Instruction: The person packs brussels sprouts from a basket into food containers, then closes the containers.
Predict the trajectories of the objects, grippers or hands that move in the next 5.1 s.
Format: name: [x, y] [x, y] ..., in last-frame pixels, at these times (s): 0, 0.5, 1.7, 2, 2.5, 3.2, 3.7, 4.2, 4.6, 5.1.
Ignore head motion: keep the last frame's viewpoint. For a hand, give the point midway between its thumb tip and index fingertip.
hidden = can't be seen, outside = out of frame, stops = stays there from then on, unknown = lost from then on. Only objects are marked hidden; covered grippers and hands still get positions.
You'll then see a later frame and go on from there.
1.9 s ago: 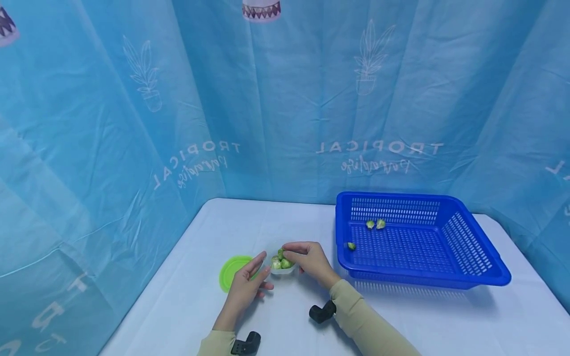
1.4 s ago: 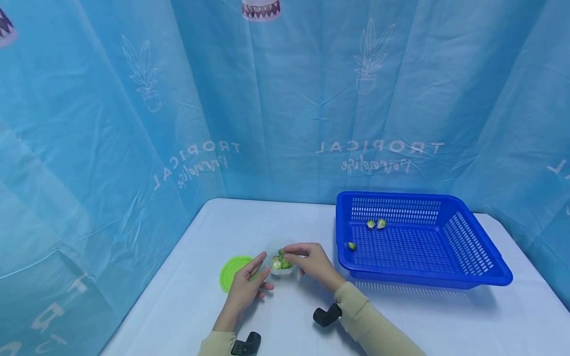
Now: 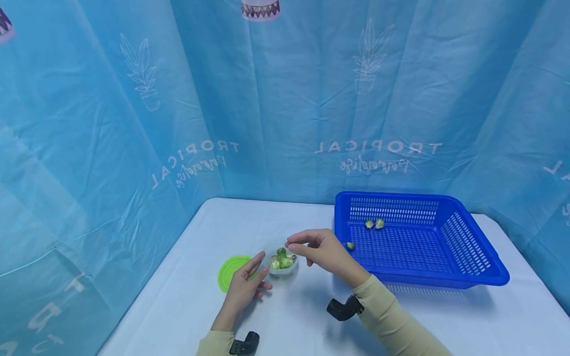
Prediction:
right hand: [282, 244] [298, 231] [326, 211] [331, 207] [337, 204] [341, 207] [342, 214] [339, 224] [341, 233] [343, 242]

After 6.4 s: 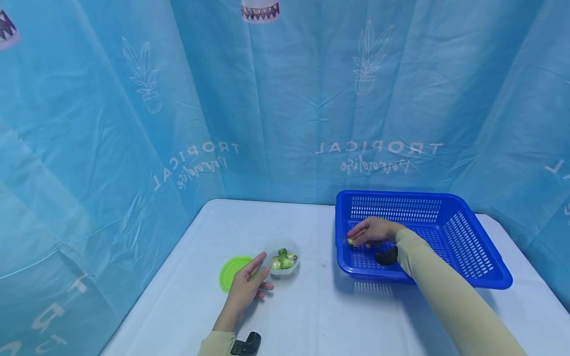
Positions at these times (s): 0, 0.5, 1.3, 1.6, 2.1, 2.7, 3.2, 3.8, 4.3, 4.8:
green brussels sprout: [351, 241] [350, 231] [348, 223] [347, 222] [346, 220] [340, 219] [332, 220] [321, 222] [308, 226] [298, 229]
right hand: [343, 240] [343, 229] [341, 220] [341, 219] [341, 217] [335, 216] [327, 217] [317, 219] [304, 223] [294, 226]

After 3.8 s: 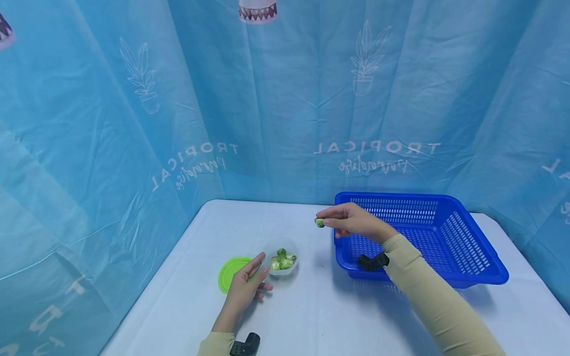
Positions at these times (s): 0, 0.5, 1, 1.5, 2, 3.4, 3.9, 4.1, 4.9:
green brussels sprout: [320, 222] [306, 226] [297, 229] [288, 237] [281, 244] [286, 254] [286, 255] [290, 252] [290, 252]
right hand: [315, 219] [302, 223] [292, 226] [282, 234] [275, 241] [280, 251] [280, 252] [279, 253] [275, 252]

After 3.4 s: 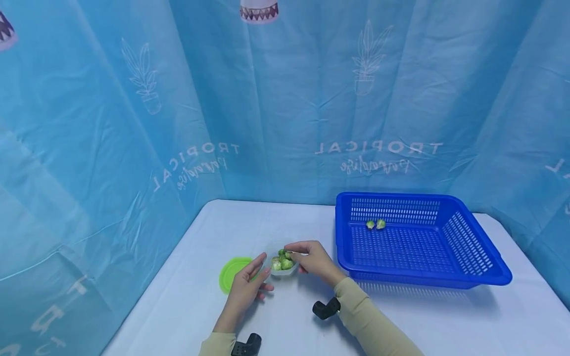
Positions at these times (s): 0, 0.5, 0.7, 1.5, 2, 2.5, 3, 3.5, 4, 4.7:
right hand: [281, 252] [281, 253] [280, 253] [276, 252] [287, 239] [302, 225] [317, 211] [327, 205] [338, 203] [346, 206]

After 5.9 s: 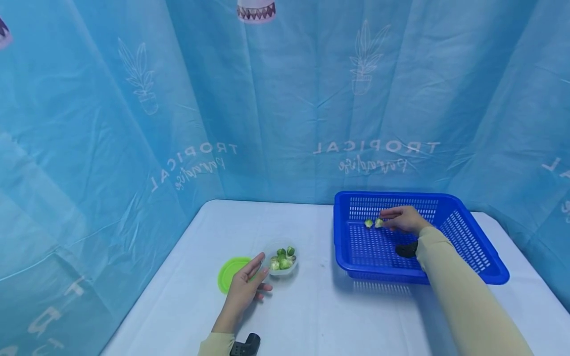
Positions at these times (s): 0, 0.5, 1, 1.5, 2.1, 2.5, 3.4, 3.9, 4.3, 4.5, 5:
pale green brussels sprout: [379, 223] [379, 223] [381, 222] [382, 222] [381, 221] [379, 218] [373, 209] [369, 206] [364, 205] [360, 205] [354, 206]
right hand: [374, 218] [374, 221] [376, 222] [376, 222] [376, 221] [374, 217] [368, 208] [364, 206] [359, 205] [355, 205] [350, 205]

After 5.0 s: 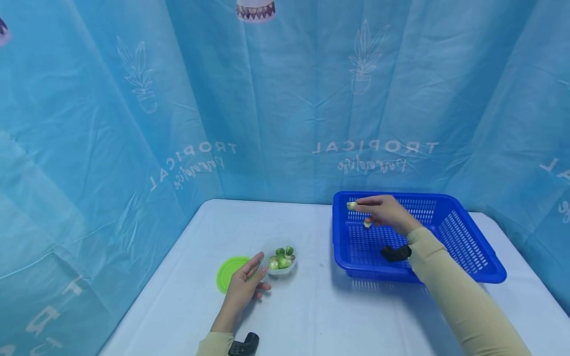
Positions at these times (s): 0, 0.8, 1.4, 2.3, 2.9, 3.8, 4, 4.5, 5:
pale green brussels sprout: [353, 206] [331, 209] [309, 213] [282, 229] [274, 242] [276, 252] stops
right hand: [349, 205] [328, 208] [308, 213] [280, 227] [271, 240] [271, 250] stops

